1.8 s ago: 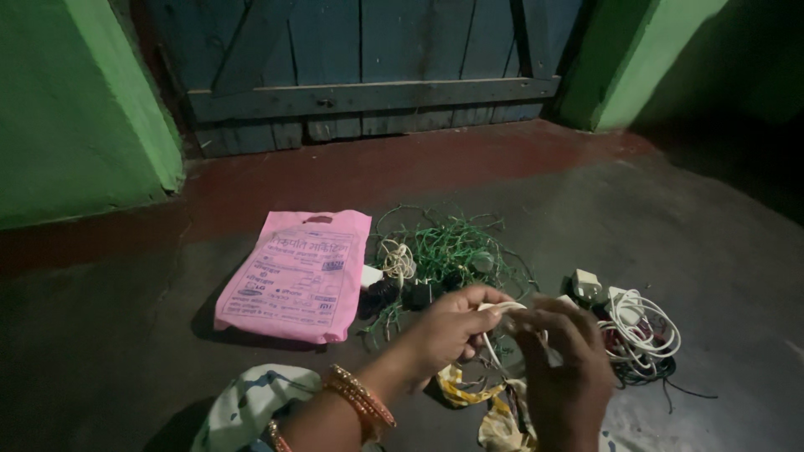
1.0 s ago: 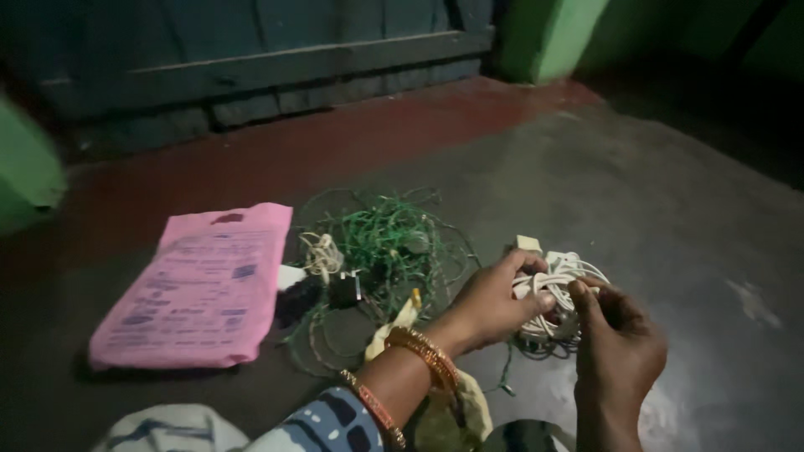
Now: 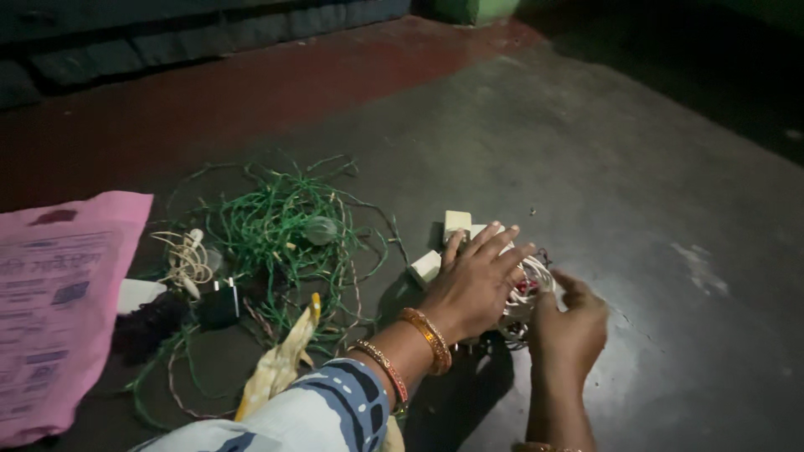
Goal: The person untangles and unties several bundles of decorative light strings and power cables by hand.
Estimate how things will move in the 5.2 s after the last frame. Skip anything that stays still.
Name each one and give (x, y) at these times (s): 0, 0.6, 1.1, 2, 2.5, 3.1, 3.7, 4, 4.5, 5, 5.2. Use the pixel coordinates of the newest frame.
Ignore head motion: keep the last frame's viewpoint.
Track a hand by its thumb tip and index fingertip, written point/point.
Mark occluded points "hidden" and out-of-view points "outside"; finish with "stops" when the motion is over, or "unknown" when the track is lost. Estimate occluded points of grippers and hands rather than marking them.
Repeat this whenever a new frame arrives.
coiled white cable: (529, 272) (509, 273) stops
yellow and white cloth: (281, 364) (281, 364) (280, 352) (191, 288) (227, 301) (325, 294) (295, 287) (249, 301) (150, 311) (241, 283) (221, 288)
black charger plug: (219, 306) (219, 306) (219, 306) hidden hidden hidden (241, 303) (247, 316) (256, 311) (264, 306) (278, 324)
left hand: (518, 274)/(531, 248) (359, 293)/(380, 247) (238, 388)/(271, 326) (228, 304)/(245, 284) (192, 304)/(218, 288) (202, 298)/(199, 278) (216, 286)/(244, 279) (213, 295)/(242, 285) (214, 300)/(249, 287) (222, 277)/(251, 283) (250, 296)/(267, 284)
right hand: (547, 288)/(558, 274) (376, 297)/(375, 265) (258, 421)/(271, 361) (227, 293)/(245, 284) (311, 277)/(315, 269) (373, 277)/(370, 269) (357, 246)/(342, 245) (305, 263)/(310, 251) (206, 334)/(185, 285) (303, 271)/(304, 254) (289, 267)/(290, 259)

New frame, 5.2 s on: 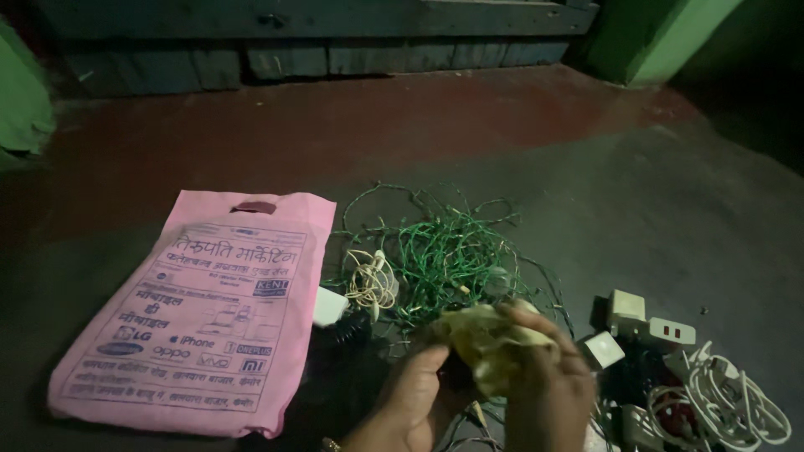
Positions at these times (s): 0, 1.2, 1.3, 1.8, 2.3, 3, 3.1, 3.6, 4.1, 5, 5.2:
yellow and white cloth: (490, 344) (470, 350) (483, 346) (465, 344) (474, 347) (480, 340) (466, 343) (479, 347) (470, 344) (483, 339) (507, 345)
black charger plug: (455, 368) (433, 339) (456, 335) (431, 319) (438, 333) (449, 331) (443, 330) (445, 319) (434, 338) (437, 332) (440, 334)
left hand: (446, 337)/(458, 326) (445, 348)/(447, 322) (462, 348)/(462, 315) (448, 334)/(445, 303) (462, 353)/(452, 319) (431, 320)/(436, 312) (430, 317)/(434, 311) (444, 330)/(437, 304) (455, 356)/(448, 325) (457, 341)/(455, 313) (466, 344)/(462, 315)
right hand: (527, 328)/(518, 316) (455, 353)/(451, 317) (480, 349)/(479, 314) (470, 350)/(467, 314) (475, 347)/(471, 310) (479, 351)/(481, 317) (470, 357)/(474, 323) (483, 352)/(482, 318) (472, 361)/(468, 323) (488, 344)/(494, 324) (525, 333)/(507, 334)

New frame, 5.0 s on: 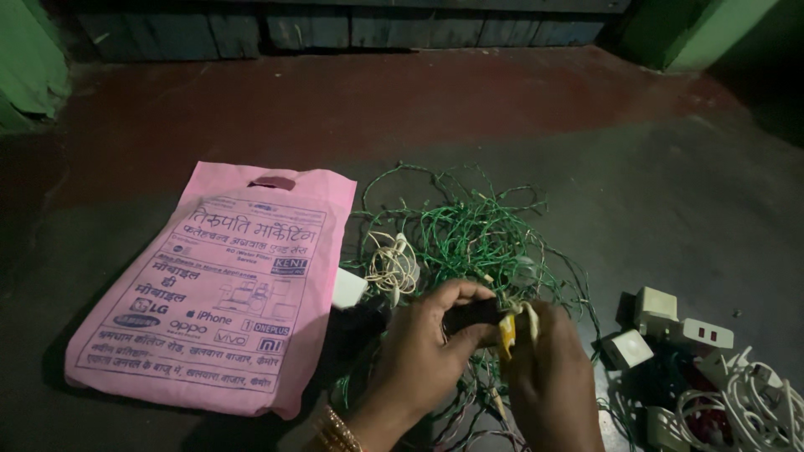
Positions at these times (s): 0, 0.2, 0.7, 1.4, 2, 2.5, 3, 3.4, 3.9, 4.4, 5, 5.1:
yellow and white cloth: (515, 326) (538, 334) (511, 325) (515, 325) (563, 324) (506, 339) (498, 341) (509, 335) (502, 340) (542, 325) (505, 330) (495, 328)
black charger plug: (471, 318) (475, 319) (474, 326) (466, 314) (478, 313) (489, 318) (488, 306) (480, 319) (475, 318) (490, 319) (467, 312) (462, 306)
left hand: (492, 328)/(491, 299) (502, 331)/(498, 301) (493, 340)/(495, 312) (484, 322)/(466, 276) (493, 319)/(492, 287) (485, 342)/(499, 295) (478, 338)/(490, 290) (472, 336)/(486, 286) (472, 330)/(481, 281) (499, 321)/(499, 296) (472, 305)/(473, 292) (470, 303)/(467, 290)
right hand: (521, 332)/(527, 312) (558, 322)/(538, 323) (510, 327)/(526, 304) (519, 329)/(526, 308) (561, 331)/(565, 308) (489, 342)/(505, 306) (479, 347)/(492, 315) (496, 341)/(514, 313) (489, 339)/(508, 315) (545, 339)/(548, 309) (509, 334)/(511, 301) (499, 339)/(503, 301)

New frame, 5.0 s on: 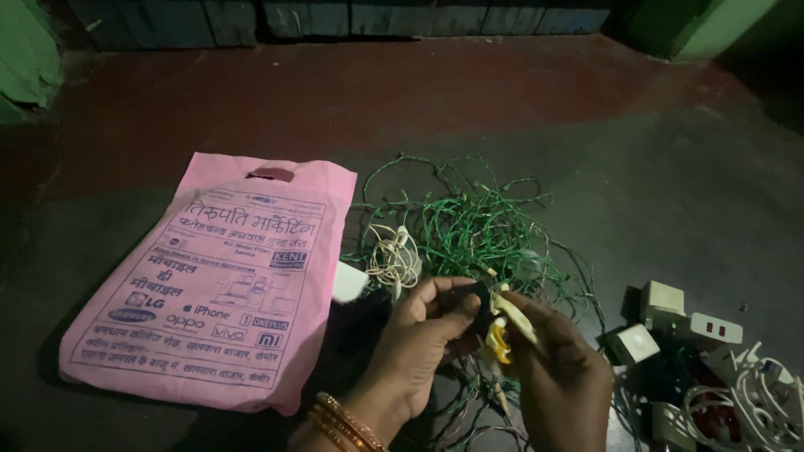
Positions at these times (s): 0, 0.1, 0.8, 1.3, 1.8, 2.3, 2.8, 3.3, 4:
yellow and white cloth: (506, 326) (496, 325) (492, 330) (494, 332) (503, 329) (509, 321) (526, 325) (503, 323) (488, 310)
black charger plug: (467, 309) (462, 302) (455, 309) (453, 304) (465, 312) (467, 314) (484, 313) (466, 309) (462, 317)
left hand: (472, 301)/(474, 288) (470, 299)/(467, 286) (483, 324)/(479, 293) (478, 320)/(473, 290) (478, 308)/(475, 296) (475, 323)/(468, 299) (495, 330)/(486, 300) (466, 321)/(474, 288) (473, 322)/(481, 306)
right hand: (510, 331)/(512, 298) (501, 336)/(504, 297) (492, 335)/(491, 298) (492, 336)/(495, 296) (500, 339)/(502, 299) (514, 337)/(513, 297) (525, 327)/(524, 305) (502, 331)/(496, 297) (488, 342)/(476, 304)

